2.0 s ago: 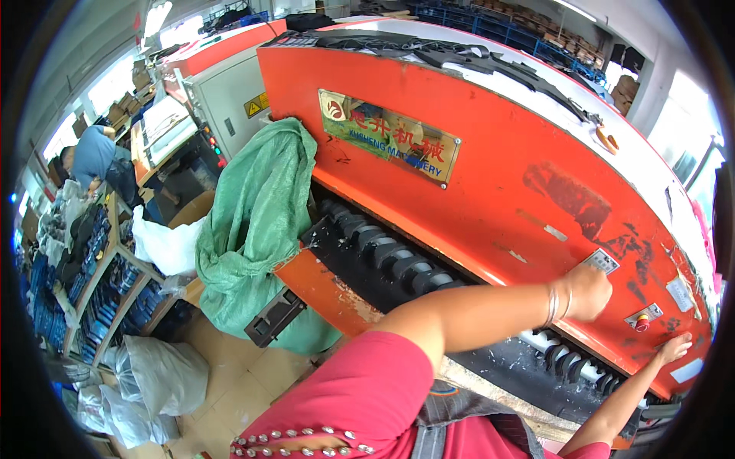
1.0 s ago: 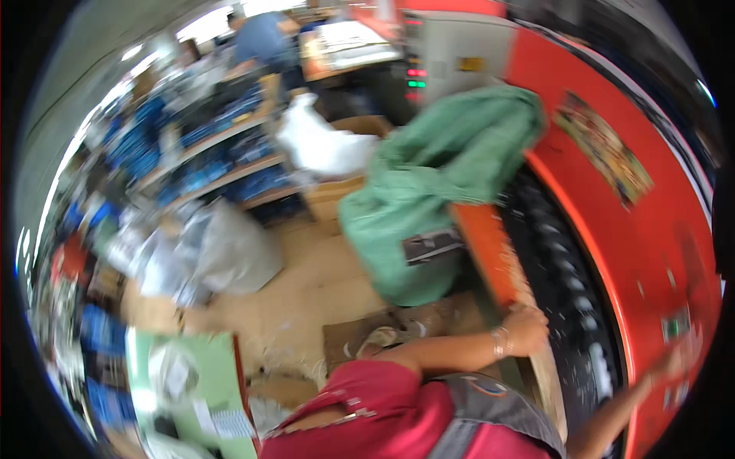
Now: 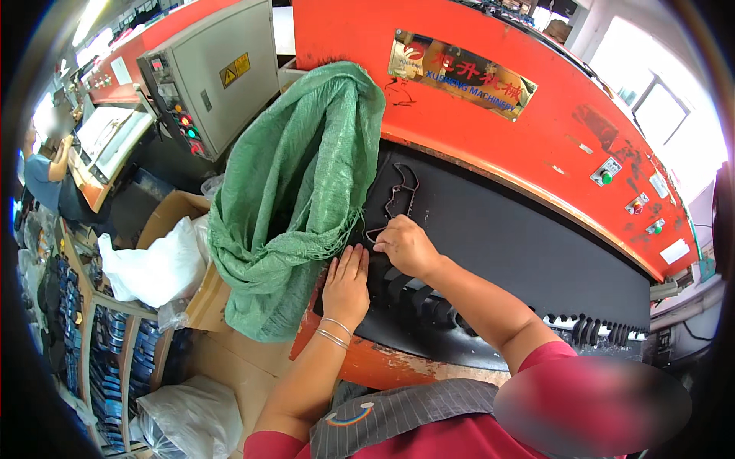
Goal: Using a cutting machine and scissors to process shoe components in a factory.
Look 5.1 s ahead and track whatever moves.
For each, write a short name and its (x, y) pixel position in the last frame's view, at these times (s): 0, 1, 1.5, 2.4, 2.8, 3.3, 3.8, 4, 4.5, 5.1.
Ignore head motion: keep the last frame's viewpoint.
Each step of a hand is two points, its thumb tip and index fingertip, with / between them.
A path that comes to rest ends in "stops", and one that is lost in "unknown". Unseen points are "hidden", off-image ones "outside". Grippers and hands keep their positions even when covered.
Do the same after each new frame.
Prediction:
curved metal cutting die: (396, 204) (457, 255) (495, 307) (527, 261) (521, 257) stops
stack of black cut shoe pieces: hidden hidden (480, 319) (443, 344) (412, 314) (418, 332) stops
layered black fabric sheet with cutouts: (505, 247) (505, 247) (505, 247) (505, 247) (505, 247) (475, 245) (470, 223) (470, 219) (469, 213) (462, 195)
left hand: (362, 277)/(364, 253) (466, 329)/(444, 254) (501, 339)/(494, 309) (404, 300)/(409, 319) (423, 318)/(408, 304) (377, 306)/(373, 295) (390, 238)/(382, 223) (381, 215)/(358, 191) (380, 210)/(360, 196) (376, 204)/(368, 197)
right hand: (379, 244)/(381, 244) (460, 298)/(474, 288) (495, 336)/(495, 337) (486, 279)/(493, 275) (389, 268)/(371, 243) (424, 206)/(423, 194) (453, 186)/(451, 189) (454, 186)/(451, 187) (460, 185)/(453, 183) (467, 193)/(450, 201)

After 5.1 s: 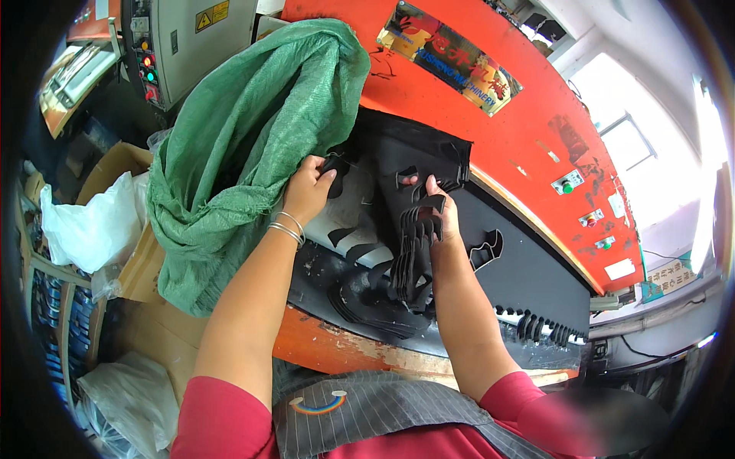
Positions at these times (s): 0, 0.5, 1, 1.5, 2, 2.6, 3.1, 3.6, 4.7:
layered black fabric sheet with cutouts: (425, 178) (425, 187) (415, 190) (420, 189) (423, 191) (423, 192) (428, 191) (416, 191) (404, 182)
left hand: (334, 173)/(325, 165) (326, 180)/(328, 158) (354, 206)/(350, 206) (345, 207)/(349, 199) (349, 207)/(342, 198) (339, 215)/(344, 195) (344, 217)/(335, 184) (348, 212)/(348, 196) (354, 209)/(352, 189)
right hand: (433, 175)/(414, 181) (413, 197)/(398, 192) (404, 205)/(397, 192) (404, 205)/(398, 191) (405, 205)/(396, 192) (406, 204)/(398, 191) (403, 206)/(397, 190) (404, 203)/(401, 188) (440, 177)/(446, 188)

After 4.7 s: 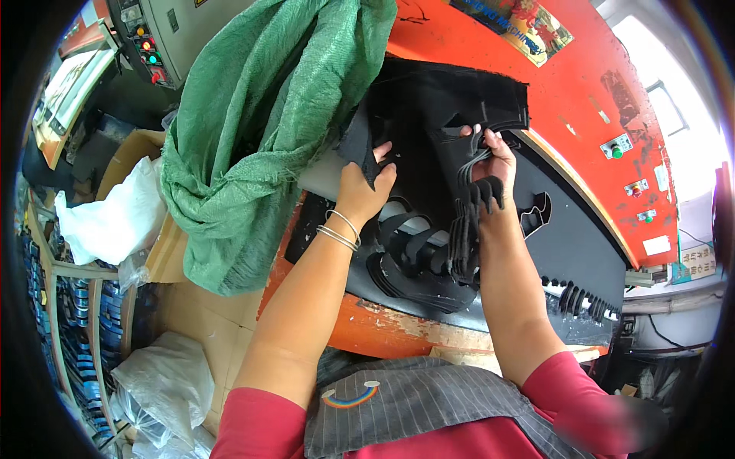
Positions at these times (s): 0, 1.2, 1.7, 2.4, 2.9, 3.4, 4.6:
layered black fabric sheet with cutouts: (448, 138) (494, 193) (492, 200) (497, 197) (474, 184) (487, 179) (490, 186)
left hand: (392, 169)/(389, 147) (344, 232)/(345, 231) (392, 197)/(394, 171) (380, 200)/(384, 181) (419, 307)/(423, 271) (419, 309)/(421, 278) (415, 305)/(416, 276)
right hand: (488, 133)/(494, 145) (473, 222)/(476, 213) (460, 231)/(468, 214) (458, 214)/(453, 202) (474, 202)/(465, 194) (469, 199)/(469, 195) (480, 197)/(482, 198)

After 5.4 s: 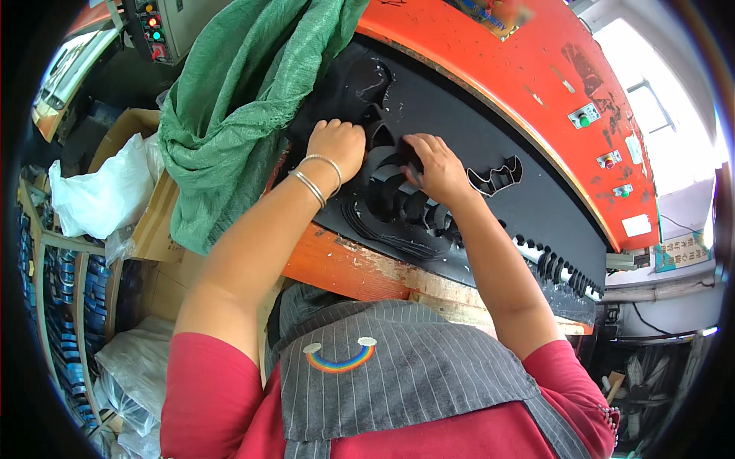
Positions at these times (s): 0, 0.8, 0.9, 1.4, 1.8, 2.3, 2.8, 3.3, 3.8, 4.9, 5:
stack of black cut shoe pieces: (390, 235) (390, 235) (390, 235) (390, 235) (390, 235) (390, 235) (390, 235) (390, 235) (390, 235) (426, 212) (435, 207)
layered black fabric sheet with cutouts: (459, 143) (444, 137) (443, 134) (442, 126) (443, 125) (447, 123) (444, 123) (444, 119) (442, 121) (508, 158) (508, 158)
left hand: (359, 147)/(352, 140) (393, 105)/(390, 98) (395, 103)/(394, 92) (364, 119)/(358, 118) (371, 91)/(362, 70) (345, 112)/(345, 106) (341, 130)/(347, 119) (353, 102)/(349, 95) (351, 106)/(344, 97) (405, 243)/(395, 224) (410, 238)/(400, 222)
right hand: (412, 171)/(410, 138) (419, 146)/(421, 111) (423, 140)/(423, 110) (434, 127)/(434, 118) (439, 121)/(446, 125) (450, 115)/(453, 121) (450, 119)/(453, 122) (453, 117)/(456, 127) (454, 117)/(457, 130) (480, 175)/(475, 159) (486, 183)/(479, 174)

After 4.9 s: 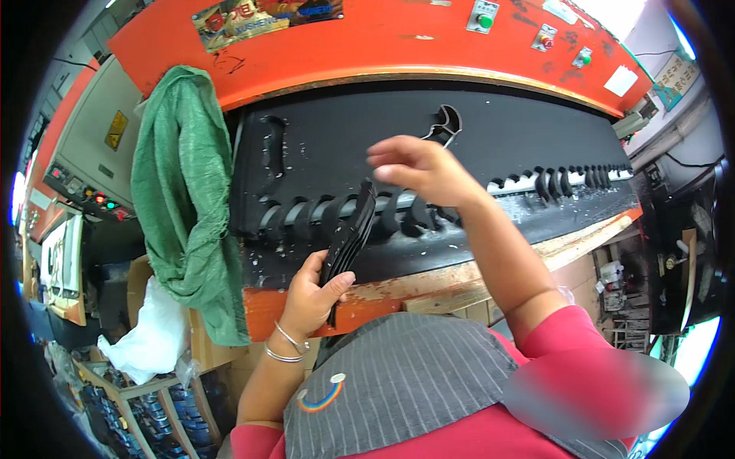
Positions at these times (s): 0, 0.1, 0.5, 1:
stack of black cut shoe pieces: (349, 241) (348, 235) (356, 232) (378, 257)
left hand: (351, 275)/(343, 258) (346, 272)/(341, 257) (358, 268)/(356, 250) (371, 281)/(350, 250)
right hand: (384, 171)/(376, 155) (394, 174)/(392, 164) (382, 241)/(375, 187) (408, 187)/(437, 152)

